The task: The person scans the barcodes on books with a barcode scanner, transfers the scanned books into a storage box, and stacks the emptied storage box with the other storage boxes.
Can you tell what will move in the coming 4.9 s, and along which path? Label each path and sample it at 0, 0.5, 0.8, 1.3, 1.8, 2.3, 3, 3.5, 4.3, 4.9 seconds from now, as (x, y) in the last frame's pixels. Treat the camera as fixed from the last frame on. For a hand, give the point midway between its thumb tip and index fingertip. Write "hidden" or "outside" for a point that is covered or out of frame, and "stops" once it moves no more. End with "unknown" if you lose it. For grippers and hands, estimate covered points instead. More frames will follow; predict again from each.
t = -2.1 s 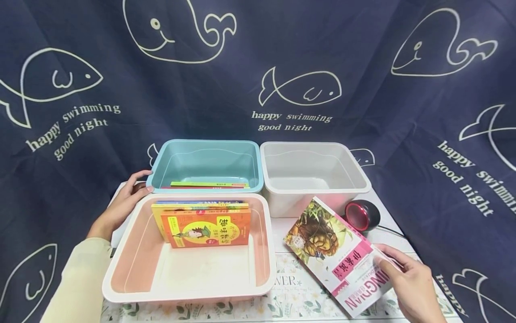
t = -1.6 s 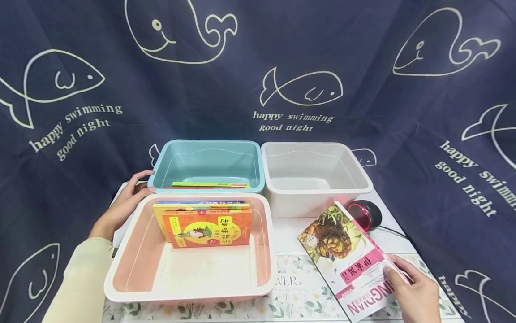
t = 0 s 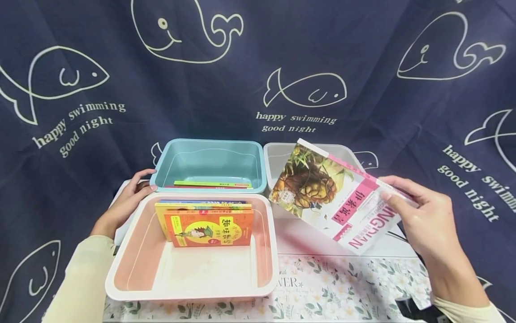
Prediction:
white and pink book with lion cover: (331, 196) (313, 171) (295, 162) (260, 143) (238, 139) (219, 144) (216, 164) (210, 176) stops
right hand: (386, 188) (360, 158) (340, 146) (303, 125) (271, 119) (249, 122) (245, 150) (237, 170) (234, 181) (237, 177)

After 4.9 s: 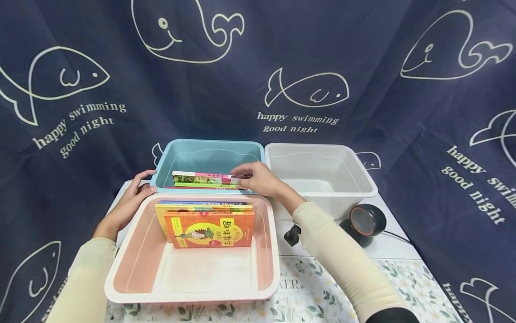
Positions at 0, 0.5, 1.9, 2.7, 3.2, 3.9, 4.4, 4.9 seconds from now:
white and pink book with lion cover: (208, 179) (218, 175) stops
orange book with yellow circle on cover: (210, 230) (210, 230) (209, 231) (203, 235) (204, 233) (208, 235) (212, 216) (231, 199)
right hand: (238, 178) (247, 194) (242, 215) (228, 221) (226, 222) (227, 219) (241, 201) (268, 184)

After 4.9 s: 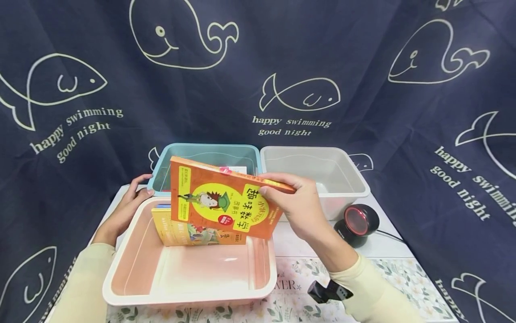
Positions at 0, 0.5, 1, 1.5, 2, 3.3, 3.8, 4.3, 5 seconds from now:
orange book with yellow circle on cover: (227, 200) (276, 195) (320, 206) (344, 232) (349, 254) (341, 220) (318, 182) (284, 160) (235, 144)
right hand: (264, 184) (315, 185) (361, 200) (384, 229) (385, 253) (384, 214) (361, 172) (318, 147) (265, 128)

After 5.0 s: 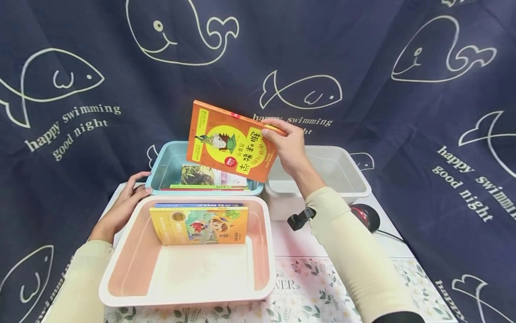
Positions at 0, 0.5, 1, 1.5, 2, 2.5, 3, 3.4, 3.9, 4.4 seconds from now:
orange book with yellow circle on cover: (235, 143) (221, 156) (214, 170) (209, 179) (207, 181) (211, 176) stops
right hand: (266, 127) (248, 138) (237, 162) (230, 178) (232, 177) (243, 193) (238, 209) (239, 211) (226, 218) (224, 219)

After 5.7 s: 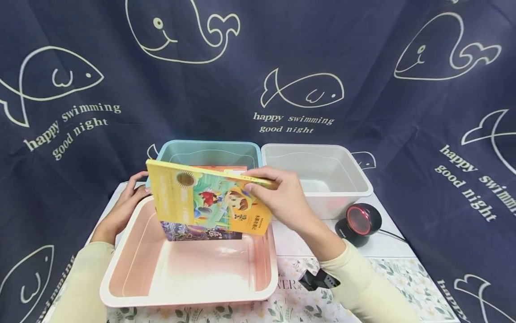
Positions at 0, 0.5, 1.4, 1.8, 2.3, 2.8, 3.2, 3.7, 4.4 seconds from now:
yellow book with cartoon boy cover: (211, 197) (252, 174) (333, 207) (349, 227) (351, 258) (356, 262) (356, 249) (337, 203) (289, 154)
right hand: (247, 183) (293, 163) (380, 209) (397, 230) (391, 258) (396, 267) (398, 249) (386, 197) (327, 142)

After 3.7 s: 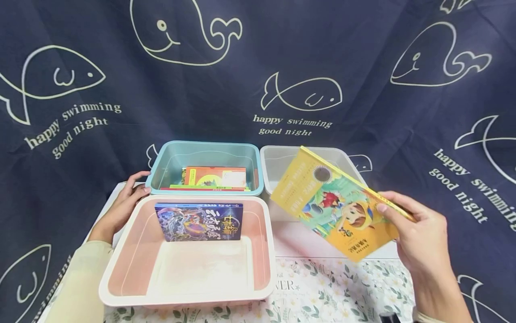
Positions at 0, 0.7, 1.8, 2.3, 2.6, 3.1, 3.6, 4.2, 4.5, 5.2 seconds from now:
yellow book with cartoon boy cover: (335, 204) (289, 156) (211, 159) (208, 174) (206, 180) stops
right hand: (383, 198) (326, 144) (238, 141) (233, 163) (230, 174) (234, 176) (245, 188) (240, 207) (236, 209) (222, 218)

